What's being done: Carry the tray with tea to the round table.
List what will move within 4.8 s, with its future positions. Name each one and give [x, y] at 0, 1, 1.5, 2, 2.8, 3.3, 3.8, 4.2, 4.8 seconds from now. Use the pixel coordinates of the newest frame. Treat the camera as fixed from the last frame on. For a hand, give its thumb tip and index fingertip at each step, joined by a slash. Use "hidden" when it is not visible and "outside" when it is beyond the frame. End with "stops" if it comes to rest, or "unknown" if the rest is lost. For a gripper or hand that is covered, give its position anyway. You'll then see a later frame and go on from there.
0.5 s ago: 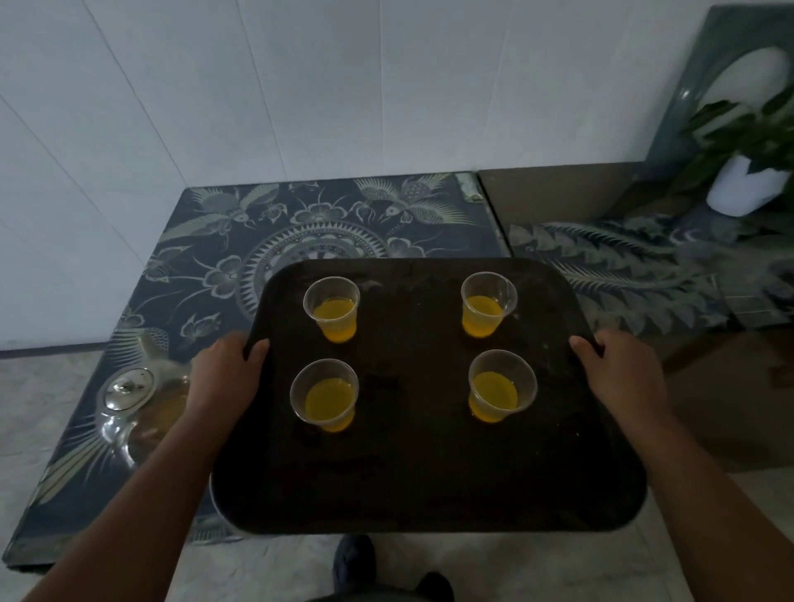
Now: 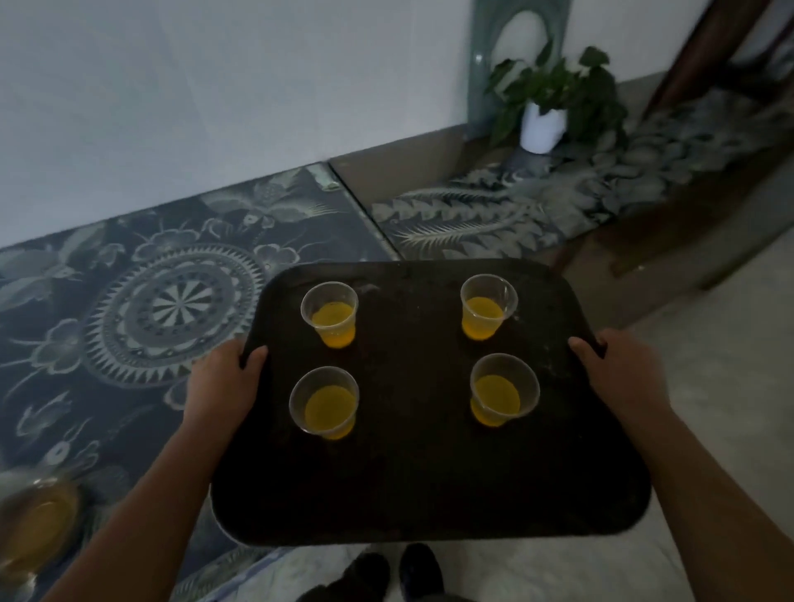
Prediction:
dark rectangular serving tray: [426, 390] outside hidden hidden hidden hidden hidden hidden hidden
clear plastic cup of tea: [331, 315] outside hidden hidden hidden hidden hidden hidden hidden
clear plastic cup of tea: [486, 308] outside hidden hidden hidden hidden hidden hidden hidden
clear plastic cup of tea: [326, 403] outside outside hidden hidden hidden hidden hidden hidden
clear plastic cup of tea: [501, 390] outside hidden hidden hidden hidden hidden hidden hidden
left hand: [262, 347]/[258, 369] [664, 511]/[623, 516] outside unknown

